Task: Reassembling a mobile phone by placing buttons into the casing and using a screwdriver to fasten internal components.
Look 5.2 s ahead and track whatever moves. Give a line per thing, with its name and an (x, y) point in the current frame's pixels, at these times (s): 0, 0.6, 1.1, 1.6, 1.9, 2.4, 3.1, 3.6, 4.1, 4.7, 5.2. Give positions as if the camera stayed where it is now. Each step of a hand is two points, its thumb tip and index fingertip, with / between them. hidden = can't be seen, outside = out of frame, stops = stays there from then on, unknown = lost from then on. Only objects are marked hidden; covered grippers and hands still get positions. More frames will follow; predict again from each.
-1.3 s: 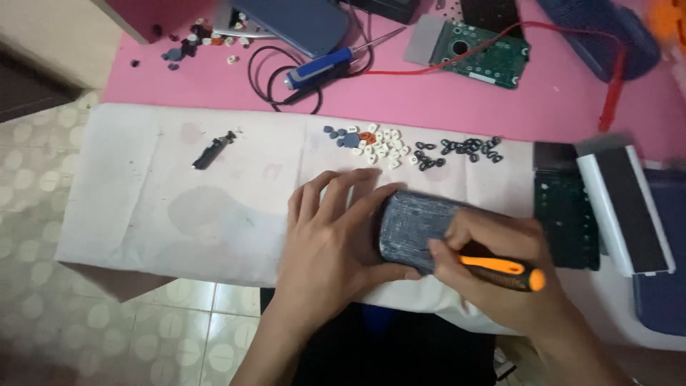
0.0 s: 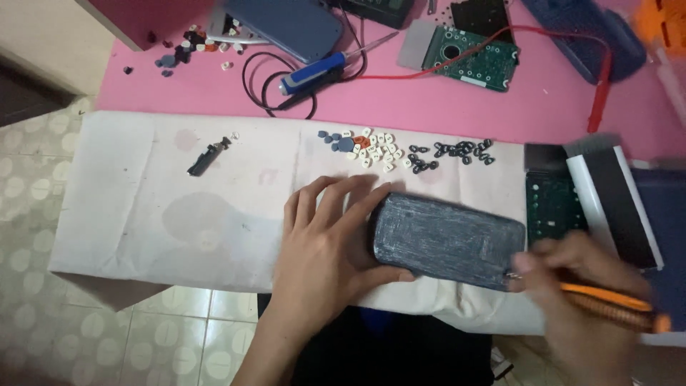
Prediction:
orange and black screwdriver: (595, 301) (461, 236) (469, 233) stops
left hand: (417, 276)/(392, 184) (422, 291)/(390, 194) (414, 282)/(389, 192) stops
right hand: (521, 253)/(539, 279) (421, 240)/(428, 228) (428, 229)/(437, 235) (428, 227)/(439, 235) (429, 226)/(439, 234) (427, 228)/(439, 240) (428, 224)/(438, 234) stops

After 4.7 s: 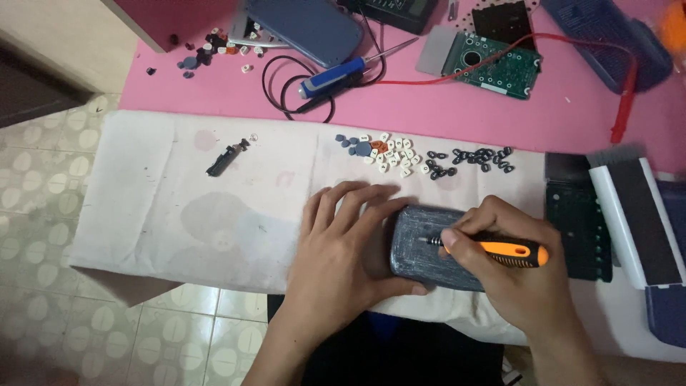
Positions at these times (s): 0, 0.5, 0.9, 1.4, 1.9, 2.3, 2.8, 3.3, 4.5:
orange and black screwdriver: (489, 249) (490, 249) (489, 247) (490, 246) (489, 246) (489, 247) (489, 242) (494, 247) (519, 259)
left hand: (431, 291)/(410, 200) (433, 291)/(408, 201) (432, 292)/(410, 200) (431, 291)/(410, 201) (432, 292)/(408, 201) (431, 290)/(409, 200) (432, 290)/(409, 200) (436, 282)/(413, 186) (435, 320)/(417, 212)
right hand: (447, 233)/(455, 246) (447, 233)/(456, 250) (447, 231)/(456, 248) (447, 231)/(454, 246) (447, 231)/(455, 249) (448, 229)/(457, 246) (449, 229)/(459, 246) (455, 230)/(465, 248) (485, 241)/(479, 231)

